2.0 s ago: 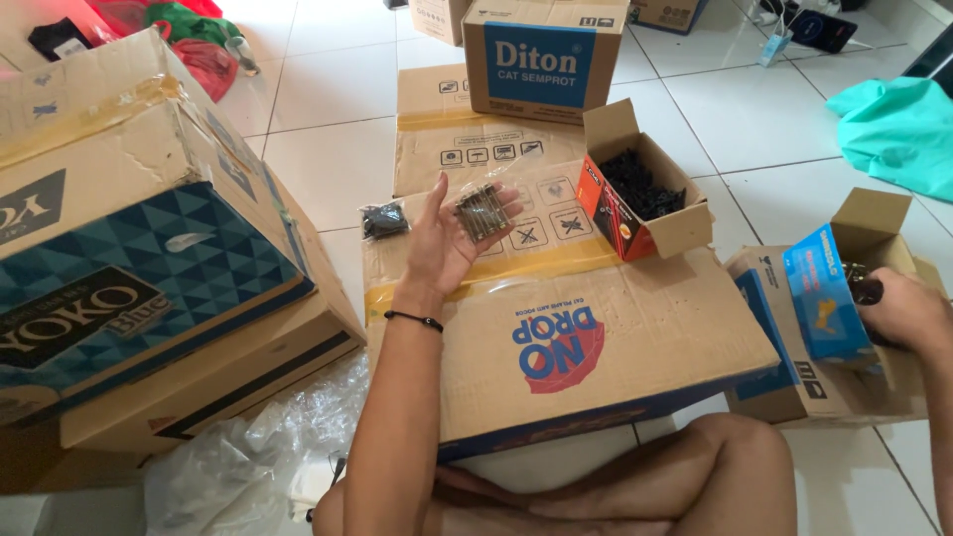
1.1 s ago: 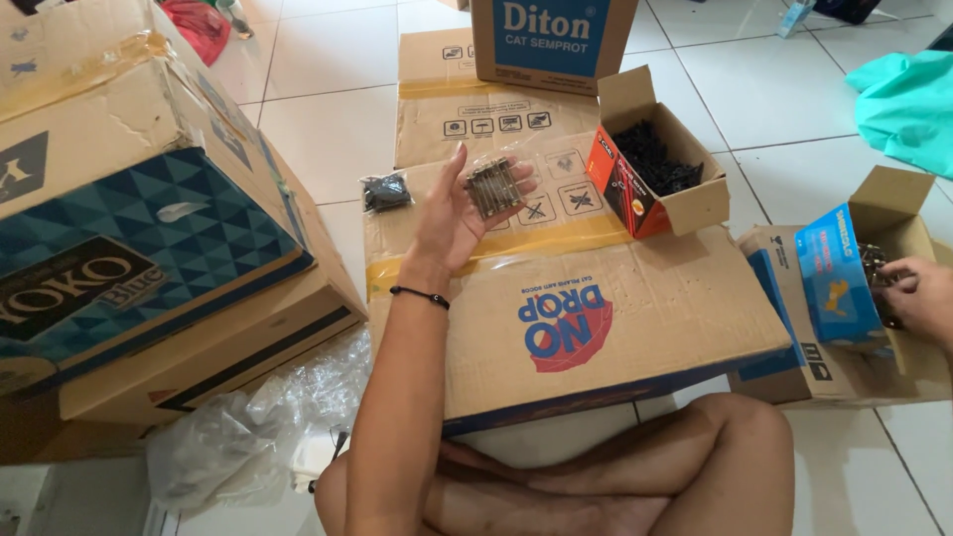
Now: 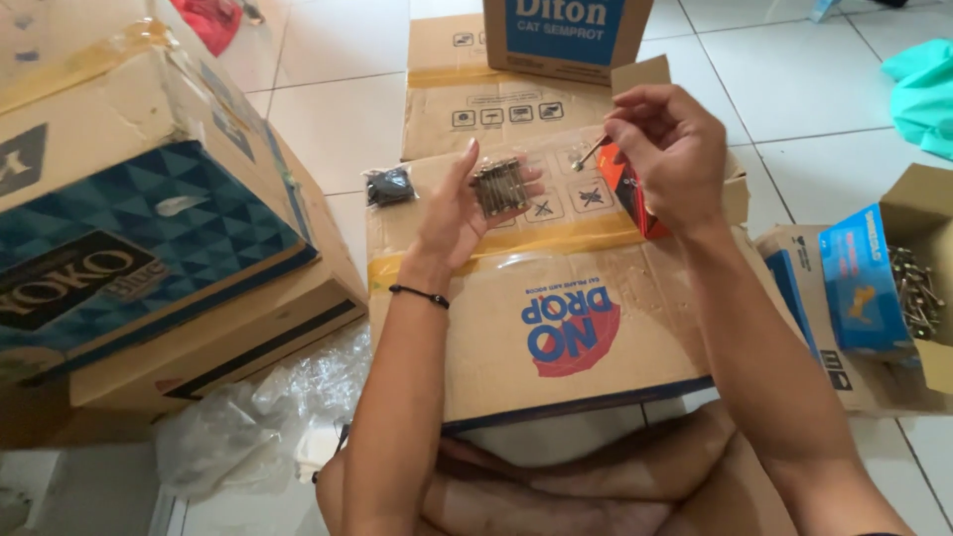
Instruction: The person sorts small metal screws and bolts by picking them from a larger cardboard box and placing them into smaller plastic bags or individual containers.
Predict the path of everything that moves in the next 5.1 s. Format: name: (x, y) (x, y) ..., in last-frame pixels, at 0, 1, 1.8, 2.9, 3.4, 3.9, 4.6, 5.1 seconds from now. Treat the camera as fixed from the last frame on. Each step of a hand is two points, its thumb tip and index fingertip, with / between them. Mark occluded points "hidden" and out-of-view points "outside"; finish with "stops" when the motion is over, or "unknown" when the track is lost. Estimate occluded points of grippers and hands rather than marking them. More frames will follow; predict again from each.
brass hex-head screw: (591, 152) (534, 184) (526, 189) hidden hidden hidden hidden hidden
brass hex-head screw: hidden hidden hidden hidden hidden (949, 97) (606, 135) (611, 134)
right hand: (607, 126)/(612, 111) (567, 157)/(550, 148) (610, 156)/(606, 131) (897, 251)/(904, 256) (902, 253)/(926, 265) (930, 109)/(931, 116) (603, 132)/(624, 115) (606, 134)/(631, 122)

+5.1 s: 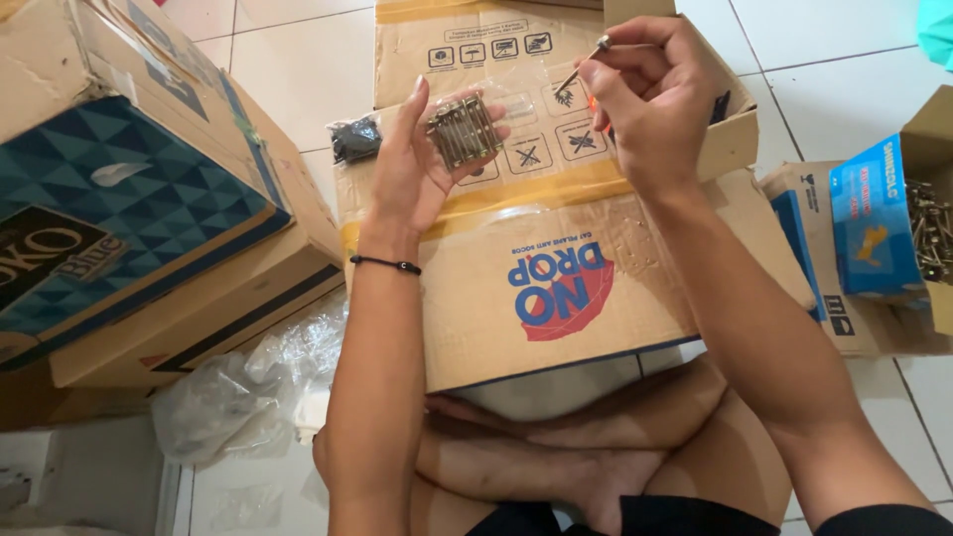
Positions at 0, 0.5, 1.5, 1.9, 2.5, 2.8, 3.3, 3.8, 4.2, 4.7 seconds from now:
clear plastic bag of brass screws: (465, 131) (465, 132) (472, 137) (478, 133) (488, 141) (486, 140) stops
brass hex-head screw: (584, 65) (559, 88) (514, 118) (506, 122) hidden hidden hidden hidden hidden hidden
left hand: (422, 85)/(477, 92) (422, 83)/(480, 92) (432, 87)/(489, 101) (434, 84)/(494, 97) (452, 98)/(507, 105) (450, 96)/(503, 102) (450, 102)/(500, 113) (447, 98)/(498, 109) stops
right hand: (578, 65)/(606, 49) (582, 75)/(585, 70) (529, 132)/(517, 93) (532, 129)/(517, 96) (549, 98)/(542, 112) (612, 61)/(593, 80) outside/(943, 202) (934, 219)/(942, 214) (927, 209)/(926, 199) (933, 82)/outside

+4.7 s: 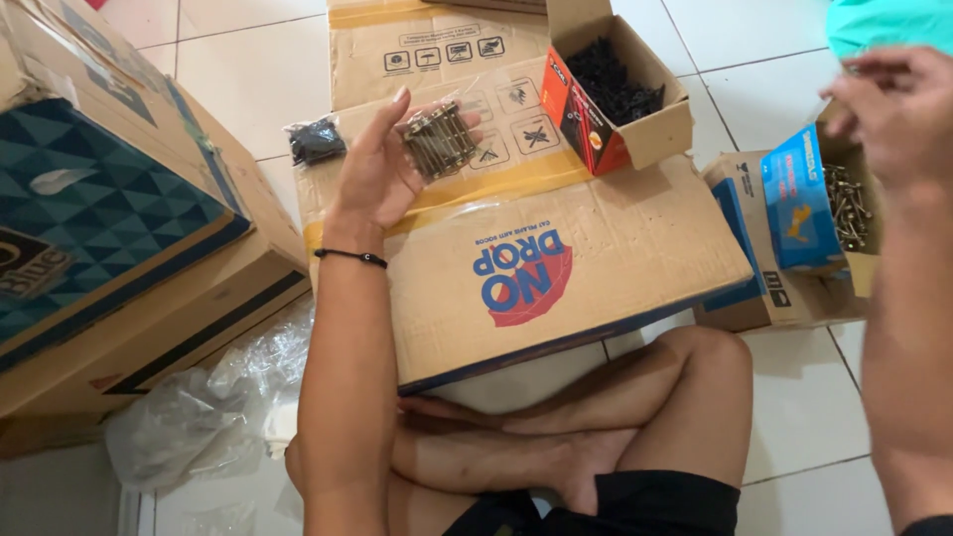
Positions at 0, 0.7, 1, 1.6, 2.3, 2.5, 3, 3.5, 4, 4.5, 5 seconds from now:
brass hex-head screw: hidden (551, 21) (541, 45) (519, 72) (505, 93) (503, 91) (496, 94) (489, 113) (494, 126) (486, 126) (495, 120)
left hand: (407, 95)/(460, 107) (398, 96)/(446, 100) (400, 97)/(449, 105) (398, 96)/(448, 105) (391, 93)/(446, 102) (391, 92)/(445, 103) (389, 92)/(442, 101) (393, 91)/(446, 107) stops
right hand: (837, 80)/(852, 63) (530, 43)/(530, 31) (523, 71)/(529, 32) (514, 82)/(533, 50) (496, 109)/(505, 101) (509, 103)/(500, 99) (502, 98)/(494, 100) (489, 123)/(486, 126) (493, 112)/(496, 136) (488, 129)/(485, 137) (482, 131)/(493, 138)

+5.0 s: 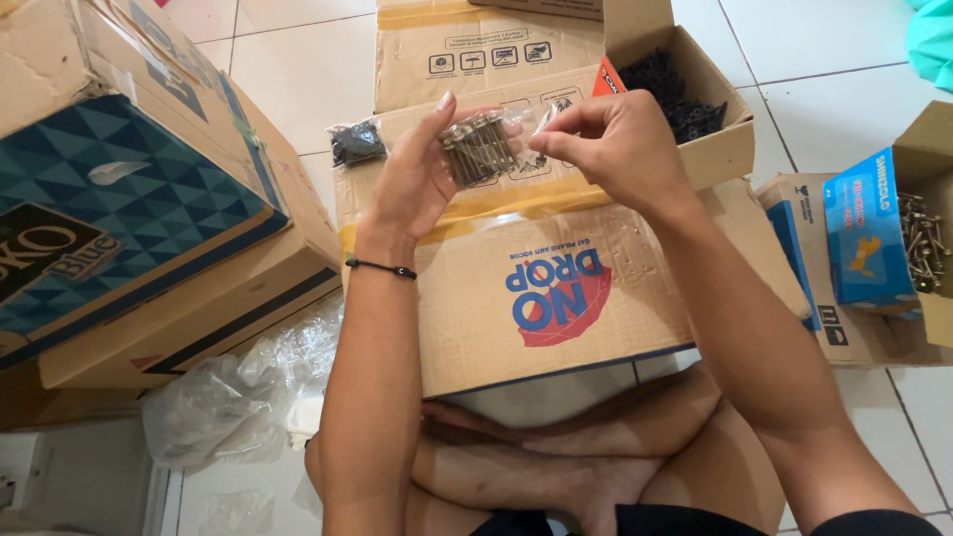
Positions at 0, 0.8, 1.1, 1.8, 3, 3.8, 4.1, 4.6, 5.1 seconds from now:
clear plastic bag of brass screws: (479, 149) (476, 150) (478, 152) (475, 146) (487, 156) (497, 128) (520, 142) (530, 145) (534, 147)
brass hex-head screw: (542, 130) (525, 139) (535, 133) (517, 127) (515, 148) hidden hidden hidden hidden
left hand: (449, 100)/(499, 112) (447, 99)/(497, 114) (453, 100)/(502, 115) (441, 96)/(489, 109) (449, 104)/(502, 116) (500, 117)/(504, 91) (509, 126)/(507, 117) (508, 122)/(509, 104) (507, 131)/(515, 135)
right hand: (528, 140)/(539, 148) (535, 156)/(543, 137) (543, 130)/(552, 128) (543, 129)/(543, 115) (556, 136)/(547, 102) (527, 121)/(528, 118) (541, 119)/(540, 113) (542, 119)/(545, 110) (556, 122)/(561, 128)

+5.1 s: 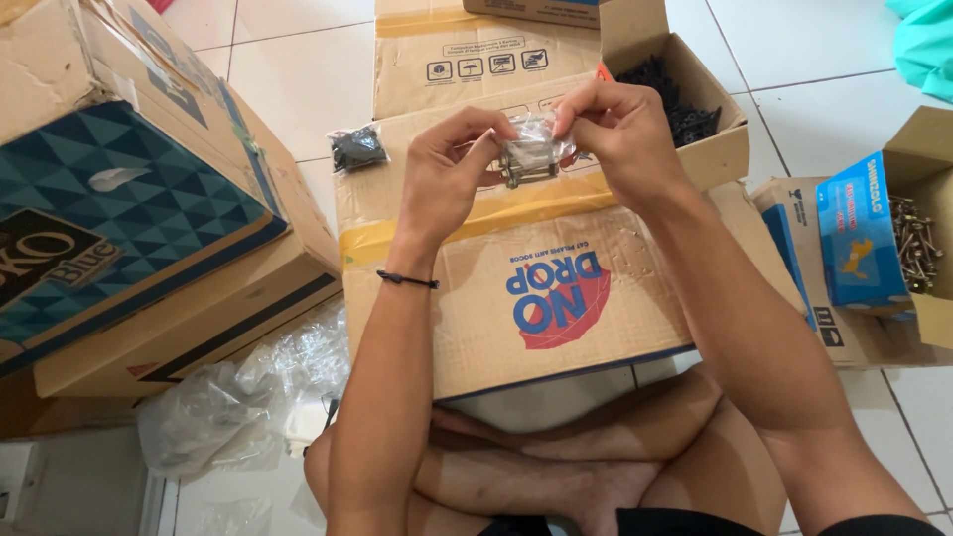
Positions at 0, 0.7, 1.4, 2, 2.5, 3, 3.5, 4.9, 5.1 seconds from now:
clear plastic bag of brass screws: (530, 152) (516, 146) (510, 146) (485, 173) (488, 164) (421, 103) (414, 146) (424, 142) (422, 142)
left hand: (504, 137)/(511, 140) (503, 131)/(488, 122) (489, 115)/(491, 143) (443, 100)/(446, 164) (443, 100)/(460, 154) (291, 113)/(353, 127) (272, 112)/(342, 121) (380, 160)/(386, 122) (380, 167)/(377, 117)
right hand: (551, 128)/(556, 133) (523, 145)/(533, 126) (515, 155)/(515, 145) (481, 185)/(486, 185) (488, 168)/(500, 173) (433, 109)/(440, 117) (423, 173)/(418, 157) (437, 150)/(431, 128) (435, 152)/(428, 130)

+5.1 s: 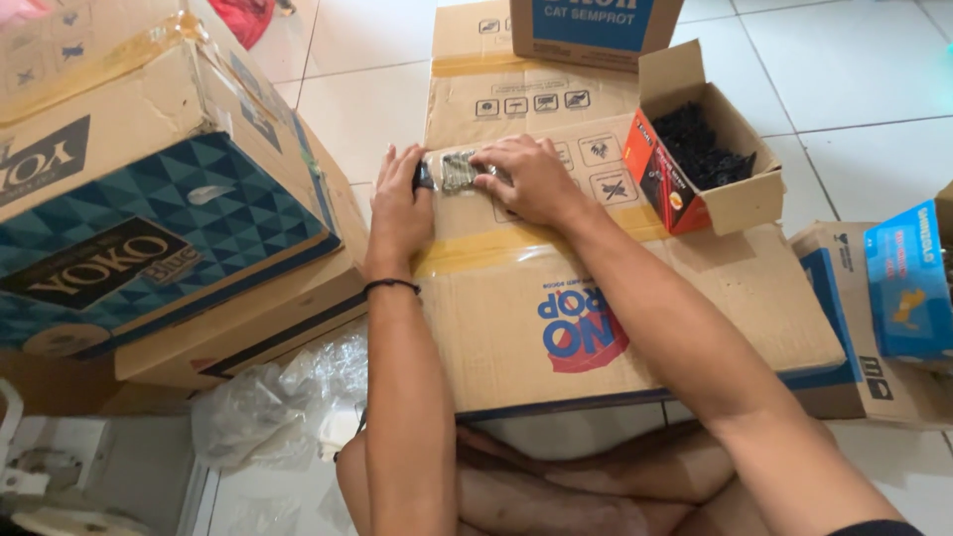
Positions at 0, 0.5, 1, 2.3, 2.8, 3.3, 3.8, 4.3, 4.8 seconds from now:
clear plastic bag of brass screws: (462, 171) (469, 178) (505, 174) (519, 167) (497, 172) stops
small empty clear plastic bag: hidden hidden hidden hidden hidden hidden hidden (363, 321) (490, 258)
left hand: (422, 192)/(423, 148) (280, 273)/(264, 242) (347, 409)/(345, 390) (350, 407)/(351, 395) (354, 407)/(350, 396) (346, 410)/(336, 384) (316, 410)/(322, 402) (360, 302)/(368, 301) (488, 246)/(500, 242)
right hand: (473, 181)/(467, 160) (472, 185)/(468, 144) (501, 197)/(489, 177) (515, 189)/(502, 173) (493, 191)/(480, 171) (482, 173)/(476, 127) (490, 176)/(483, 136) (489, 193)/(470, 177) (551, 225)/(545, 224)

